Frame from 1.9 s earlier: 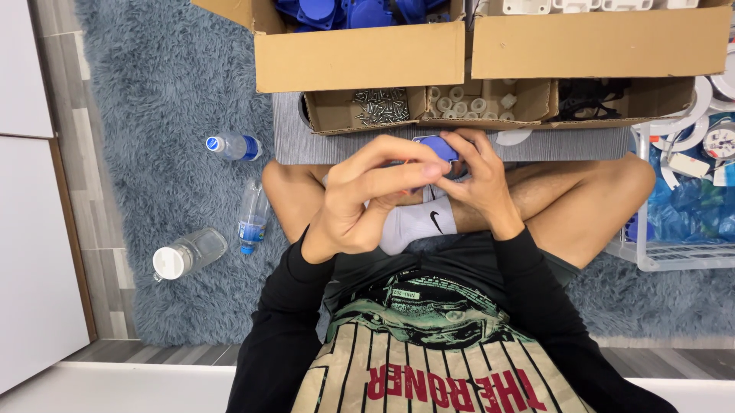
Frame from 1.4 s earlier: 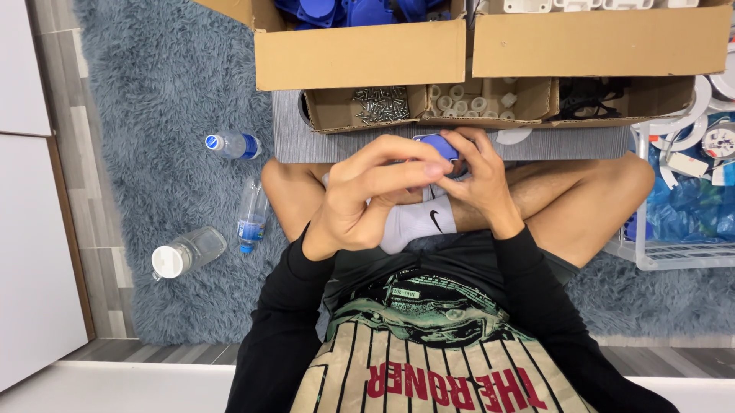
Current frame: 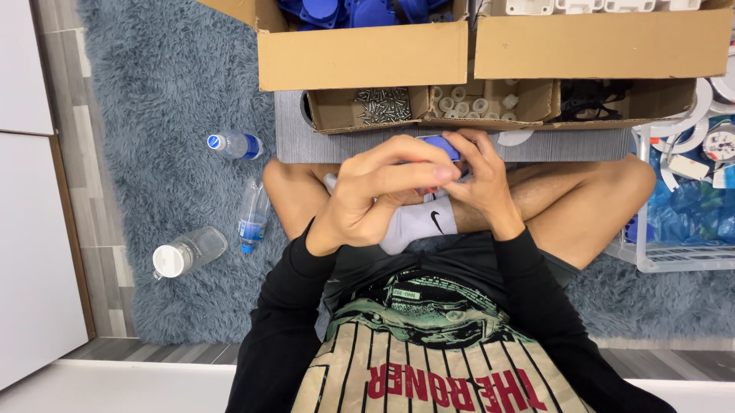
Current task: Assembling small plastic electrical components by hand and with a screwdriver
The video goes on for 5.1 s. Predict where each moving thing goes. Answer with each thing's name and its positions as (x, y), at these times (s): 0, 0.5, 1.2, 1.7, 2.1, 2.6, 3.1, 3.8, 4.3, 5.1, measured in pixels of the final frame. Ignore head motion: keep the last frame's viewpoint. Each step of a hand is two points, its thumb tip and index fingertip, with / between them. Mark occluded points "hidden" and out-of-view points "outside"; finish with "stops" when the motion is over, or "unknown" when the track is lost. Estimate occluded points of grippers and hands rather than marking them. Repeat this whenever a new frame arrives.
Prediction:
left hand: (418, 189)/(449, 174) (418, 189)/(452, 169) (420, 194)/(445, 171) (422, 192)/(450, 166) (426, 195)/(449, 166) (429, 199)/(442, 167) (416, 188)/(442, 171) (419, 188)/(446, 164) (422, 187)/(446, 166) (430, 192)/(452, 162)

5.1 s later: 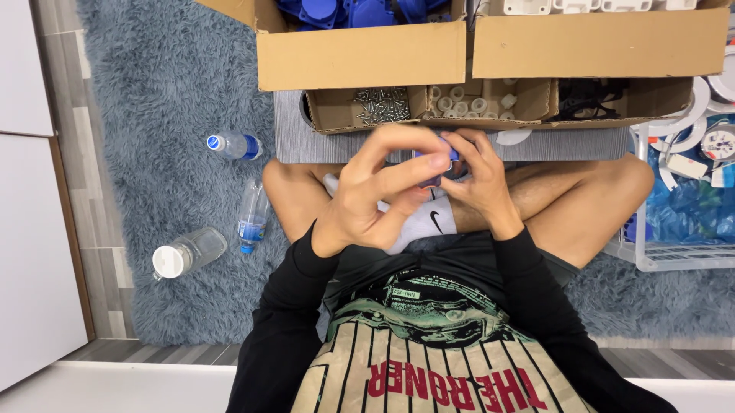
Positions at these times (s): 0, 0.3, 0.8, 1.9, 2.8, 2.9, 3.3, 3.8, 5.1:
blue and white socket assembly: (436, 153) (441, 150) (438, 151) (433, 154) (436, 162) (437, 171) (431, 211) (427, 212) (448, 217)
red-handled screwdriver: hidden hidden hidden (429, 247) (391, 170) (395, 184) stops
left hand: (428, 190)/(449, 161) (421, 183)/(446, 159) (442, 200)/(446, 162) (408, 252)/(443, 243) (425, 184)/(416, 174) (427, 189)/(425, 180) (415, 227)/(417, 177) (416, 225)/(415, 183) (431, 227)/(430, 205)
right hand: (430, 169)/(444, 134) (429, 173)/(444, 132) (431, 168)/(444, 134) (425, 169)/(442, 131) (426, 180)/(443, 142) (428, 188)/(446, 152) (422, 226)/(439, 194) (423, 232)/(437, 195) (474, 212)/(463, 188)

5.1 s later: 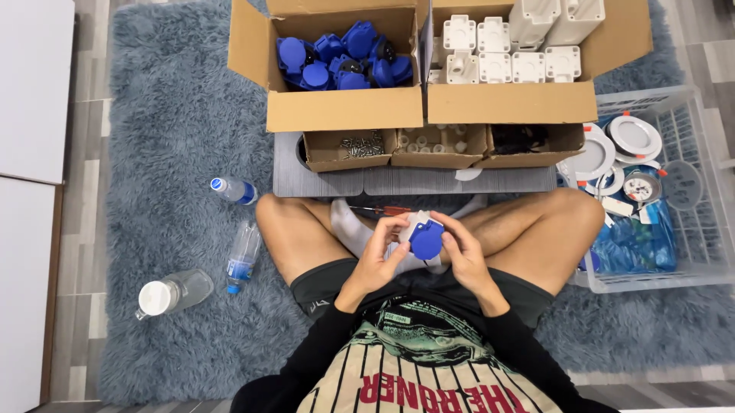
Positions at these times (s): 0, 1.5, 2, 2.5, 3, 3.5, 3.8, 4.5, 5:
blue and white socket assembly: (423, 236) (413, 242) (405, 228) (407, 232) (405, 236) (408, 237) (408, 234) (411, 239) (408, 244)
left hand: (408, 243)/(407, 224) (392, 240)/(402, 209) (408, 245)/(392, 196) (410, 249)/(399, 213) (407, 258)/(394, 201) (413, 255)/(404, 215) (404, 260)/(389, 204) (409, 266)/(398, 214) (407, 269)/(399, 219)
right hand: (444, 232)/(434, 213) (402, 269)/(424, 214) (405, 263)/(427, 211) (437, 242)/(428, 204) (413, 263)/(425, 219) (431, 247)/(419, 206) (419, 263)/(420, 217) (422, 253)/(428, 205) (413, 274)/(421, 221)

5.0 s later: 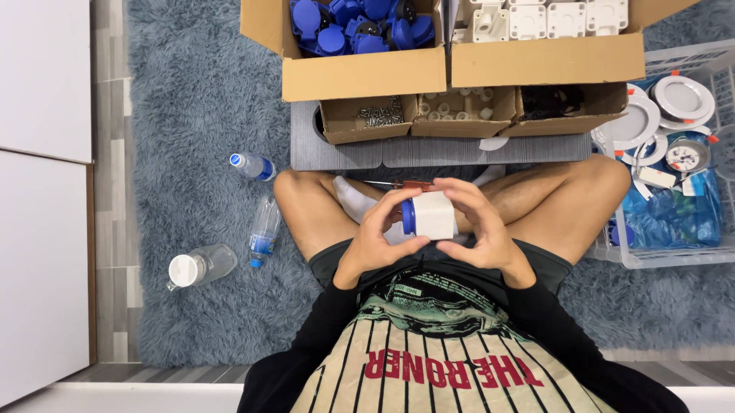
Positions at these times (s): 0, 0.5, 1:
left hand: (428, 242)/(419, 190) (430, 240)/(415, 182) (417, 220)/(419, 180)
right hand: (434, 247)/(443, 191) (441, 238)/(446, 184) (437, 232)/(441, 206)

